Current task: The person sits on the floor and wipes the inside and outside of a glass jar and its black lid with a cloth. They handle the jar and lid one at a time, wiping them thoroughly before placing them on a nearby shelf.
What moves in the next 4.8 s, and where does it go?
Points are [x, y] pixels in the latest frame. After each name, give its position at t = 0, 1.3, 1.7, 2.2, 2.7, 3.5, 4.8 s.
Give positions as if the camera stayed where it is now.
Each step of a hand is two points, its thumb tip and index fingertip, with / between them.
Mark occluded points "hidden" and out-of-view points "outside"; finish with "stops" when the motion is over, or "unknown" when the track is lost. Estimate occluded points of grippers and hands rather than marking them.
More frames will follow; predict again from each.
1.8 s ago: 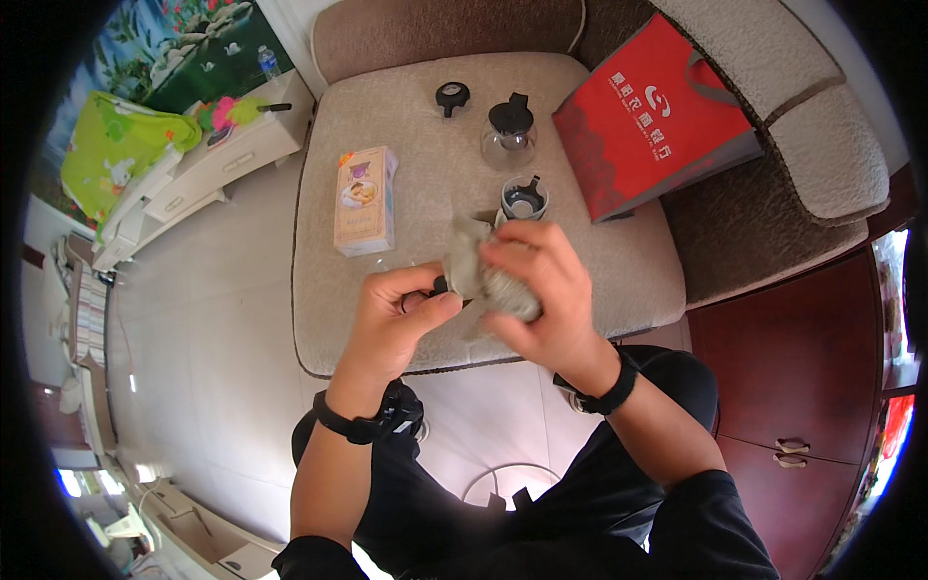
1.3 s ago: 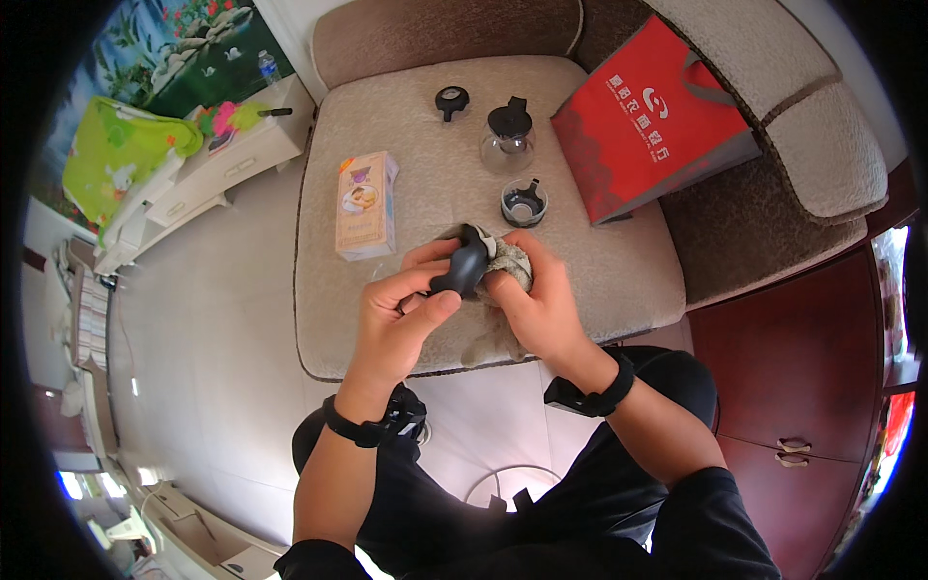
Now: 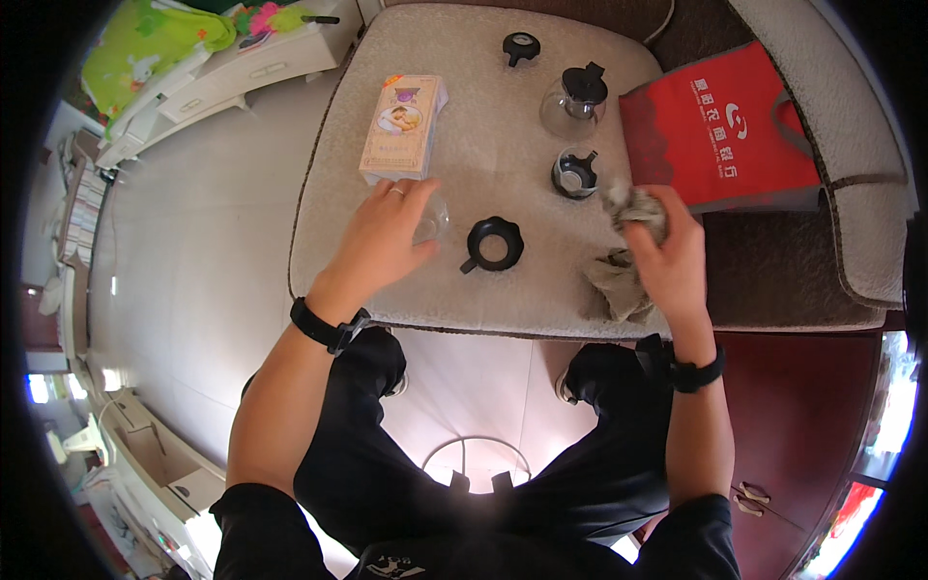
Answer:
grey-green cloth: [629, 254] [576, 283] [579, 290] [636, 279] [636, 279] [580, 267] [619, 276]
black plastic cup holder with handle: [494, 244] [506, 249] [493, 228] [537, 236] [540, 245] [495, 166] [542, 138]
small clear glass cup: [431, 217] [507, 245] [495, 224] [524, 232] [526, 233] [497, 163] [543, 133]
black plastic cup holder with handle: [521, 46] [521, 46] [521, 46] [521, 46] [521, 46] [521, 46] [501, 47]
left hand: [432, 244]/[435, 183] [501, 272]/[513, 219] [499, 255]/[495, 193] [501, 193]/[519, 205] [503, 202]/[525, 204] [501, 186]/[497, 136] [513, 63]/[497, 24]
right hand: [633, 223]/[637, 197] [566, 252]/[572, 230] [565, 266]/[571, 241] [522, 262]/[549, 187] [548, 235]/[539, 193] [575, 301]/[593, 235] [575, 322]/[576, 262]

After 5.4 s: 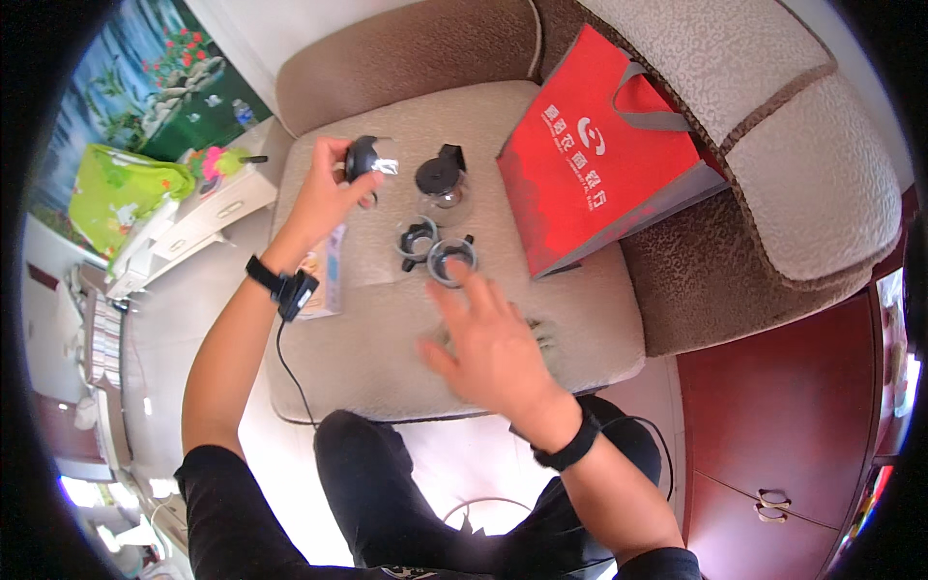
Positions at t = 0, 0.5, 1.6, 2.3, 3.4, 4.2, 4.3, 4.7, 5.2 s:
grey-green cloth: [536, 341] [536, 341] [536, 341] [477, 355] [350, 419] [374, 366] [383, 363] [377, 353] [363, 378]
black plastic cup holder with handle: [360, 158] [376, 376] [261, 356] [280, 371] [335, 364] [326, 386] [305, 376] [302, 347] [301, 355]
small clear glass cup: [381, 161] [390, 386] [344, 355] [338, 363] stops
left hand: [377, 175]/[354, 148] [417, 358]/[391, 302] [252, 324]/[302, 298] [293, 343]/[338, 310] [351, 335]/[362, 326] [342, 343]/[347, 325] [336, 353]/[344, 318] [346, 343]/[354, 311] [332, 352]/[357, 332]
right hand: [433, 342]/[438, 282] [410, 299]/[397, 297] [409, 361]/[387, 317] [502, 376]/[473, 328] [378, 446]/[353, 399] [382, 375]/[376, 325] [387, 361]/[386, 317] [374, 356]/[380, 311] [383, 388]/[365, 345]

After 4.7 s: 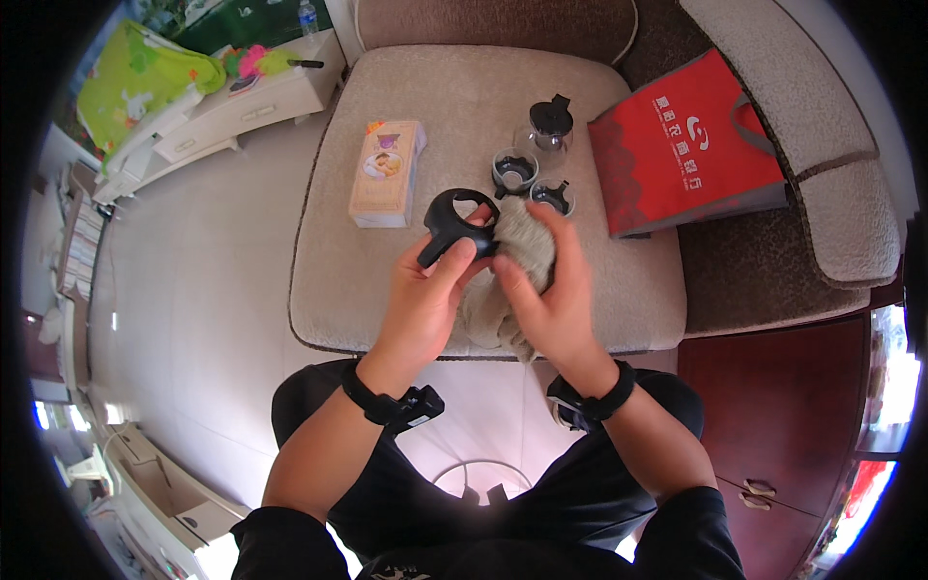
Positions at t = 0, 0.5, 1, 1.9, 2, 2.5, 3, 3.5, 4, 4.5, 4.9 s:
grey-green cloth: [515, 261] [506, 283] [502, 285] [497, 314] [508, 319] [530, 284] [533, 291] [538, 301] [485, 317] [469, 329] [551, 276]
black plastic cup holder with handle: [461, 226] [466, 233] [460, 242] [488, 243] [490, 246] [482, 233] [483, 251] [470, 279] [448, 272] [463, 272] [434, 251]
left hand: [465, 246]/[475, 215] [452, 252]/[475, 238] [407, 233]/[457, 235] [448, 249]/[482, 256] [443, 247]/[481, 254] [456, 261]/[495, 255] [430, 234]/[467, 249] [418, 237]/[452, 267] [408, 223]/[450, 240] [473, 273]/[468, 260] [381, 204]/[435, 207]
right hand: [495, 267]/[518, 218] [502, 303]/[506, 248] [500, 306]/[509, 248] [479, 343]/[482, 297] [490, 342]/[499, 288] [510, 303]/[530, 242] [505, 325]/[517, 269] [504, 343]/[525, 269] [480, 346]/[491, 290] [464, 348]/[468, 297] [543, 276]/[560, 223]

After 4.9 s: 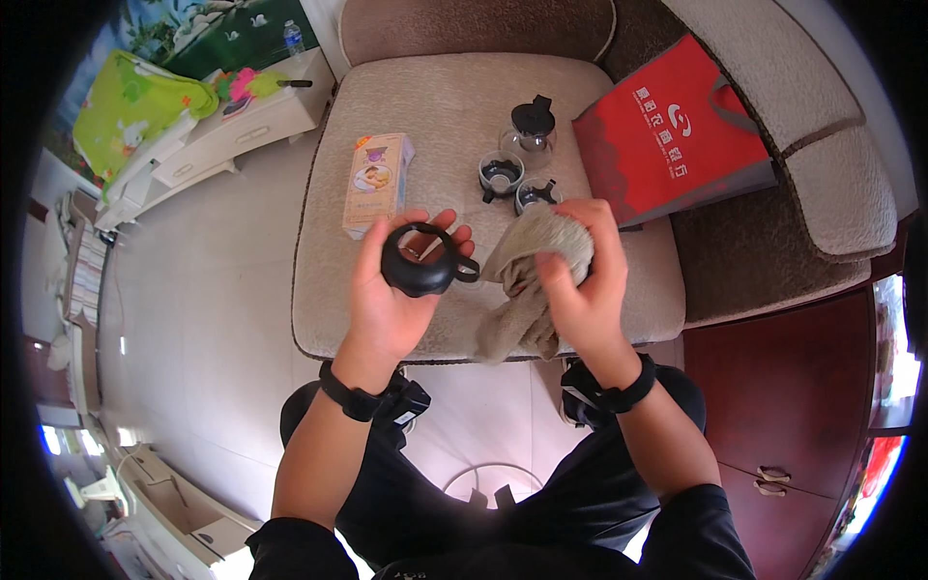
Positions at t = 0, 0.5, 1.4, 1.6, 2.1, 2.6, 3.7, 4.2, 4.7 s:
grey-green cloth: [531, 273] [495, 285] [465, 283] [451, 300] [476, 283] [474, 340] [458, 339] [484, 339] [481, 336]
black plastic cup holder with handle: [422, 258] [401, 252] [412, 244] [413, 246] [448, 274] [454, 246] [446, 274] [470, 267] [462, 266]
left hand: [368, 216]/[420, 215] [364, 219]/[396, 214] [369, 217]/[400, 221] [380, 219]/[409, 231] [430, 241]/[456, 232] [448, 251]/[463, 224] [428, 242]/[458, 247] [470, 271]/[466, 232] [462, 272]/[470, 245]
right hand: [526, 274]/[539, 221] [495, 292]/[498, 241] [461, 312]/[454, 261] [460, 325]/[455, 279] [469, 294]/[474, 248] [472, 282]/[454, 261] [467, 325]/[458, 315] [472, 293]/[463, 282] [477, 309]/[460, 294]

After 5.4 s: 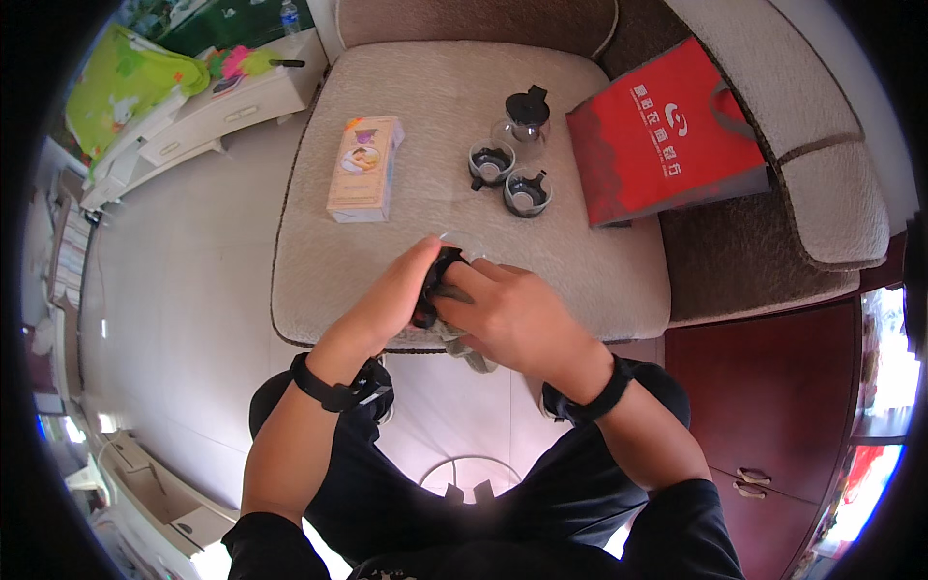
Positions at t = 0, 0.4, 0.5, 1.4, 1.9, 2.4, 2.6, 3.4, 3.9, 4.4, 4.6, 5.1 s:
grey-green cloth: [461, 333] [477, 326] [480, 330] [503, 319] [542, 319] [537, 320] [534, 319] [497, 275] [488, 263] [488, 260] [490, 255] [452, 287]
black plastic cup holder with handle: [438, 281] [465, 250] [466, 260] [417, 240] [403, 236] [406, 237] [382, 239] stops
small clear glass cup: hidden hidden hidden [456, 256] [456, 256] [456, 256] [458, 257] [465, 267] [457, 288] [467, 301] [454, 298] hidden
left hand: [430, 236]/[458, 257] [456, 258]/[471, 221] [465, 271]/[477, 229] [416, 207]/[418, 213] [417, 246]/[406, 214] [420, 246]/[421, 214] [457, 289]/[458, 266] [480, 293]/[462, 270] [471, 316]/[455, 295] [464, 342]/[456, 314] [474, 338]/[460, 313] [458, 313]/[455, 276]
right hand: [459, 332]/[448, 311] [455, 300]/[451, 280] [460, 294]/[451, 283] [503, 298]/[490, 280] [546, 285]/[536, 269] [537, 286]/[529, 270] [530, 283]/[522, 266] [483, 251]/[485, 221] [472, 250]/[483, 228] [475, 247]/[481, 238] [476, 239]/[480, 232] [453, 308]/[446, 274]

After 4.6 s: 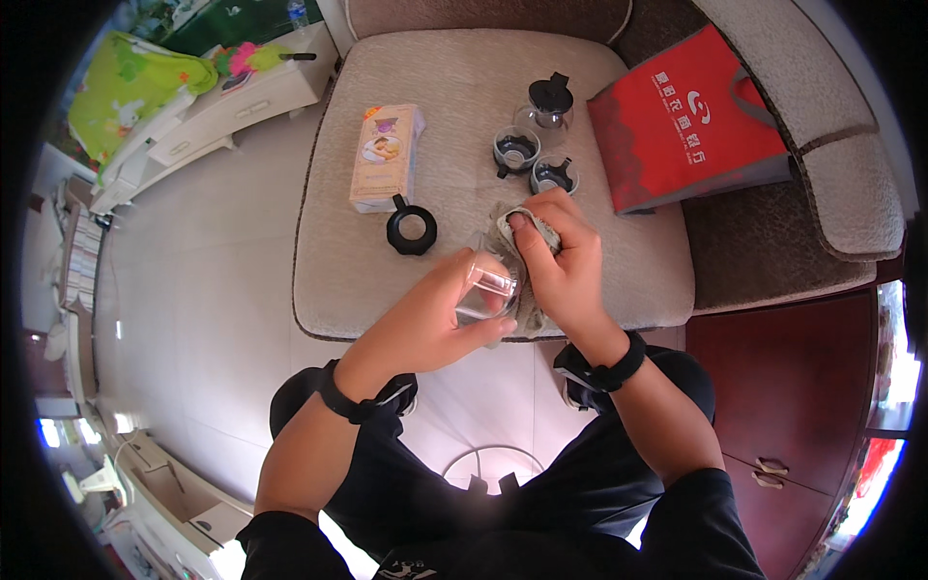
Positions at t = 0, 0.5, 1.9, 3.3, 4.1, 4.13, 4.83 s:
grey-green cloth: [525, 244] [488, 277] [510, 314] [543, 240] [527, 265] [538, 245] [523, 297]
small clear glass cup: [489, 287] hidden [499, 254] [514, 297] [495, 307] [508, 307] [480, 269]
left hand: [510, 328]/[496, 302] [492, 302]/[490, 265] [504, 288]/[506, 257] [524, 330]/[522, 310] [528, 330]/[530, 293] [530, 336]/[532, 304] [512, 339]/[525, 283]
right hand: [511, 227]/[514, 221] [489, 297]/[483, 263] [512, 242]/[509, 223] [559, 256]/[544, 223] [534, 275]/[533, 244] [546, 257]/[542, 228] [514, 331]/[514, 300]

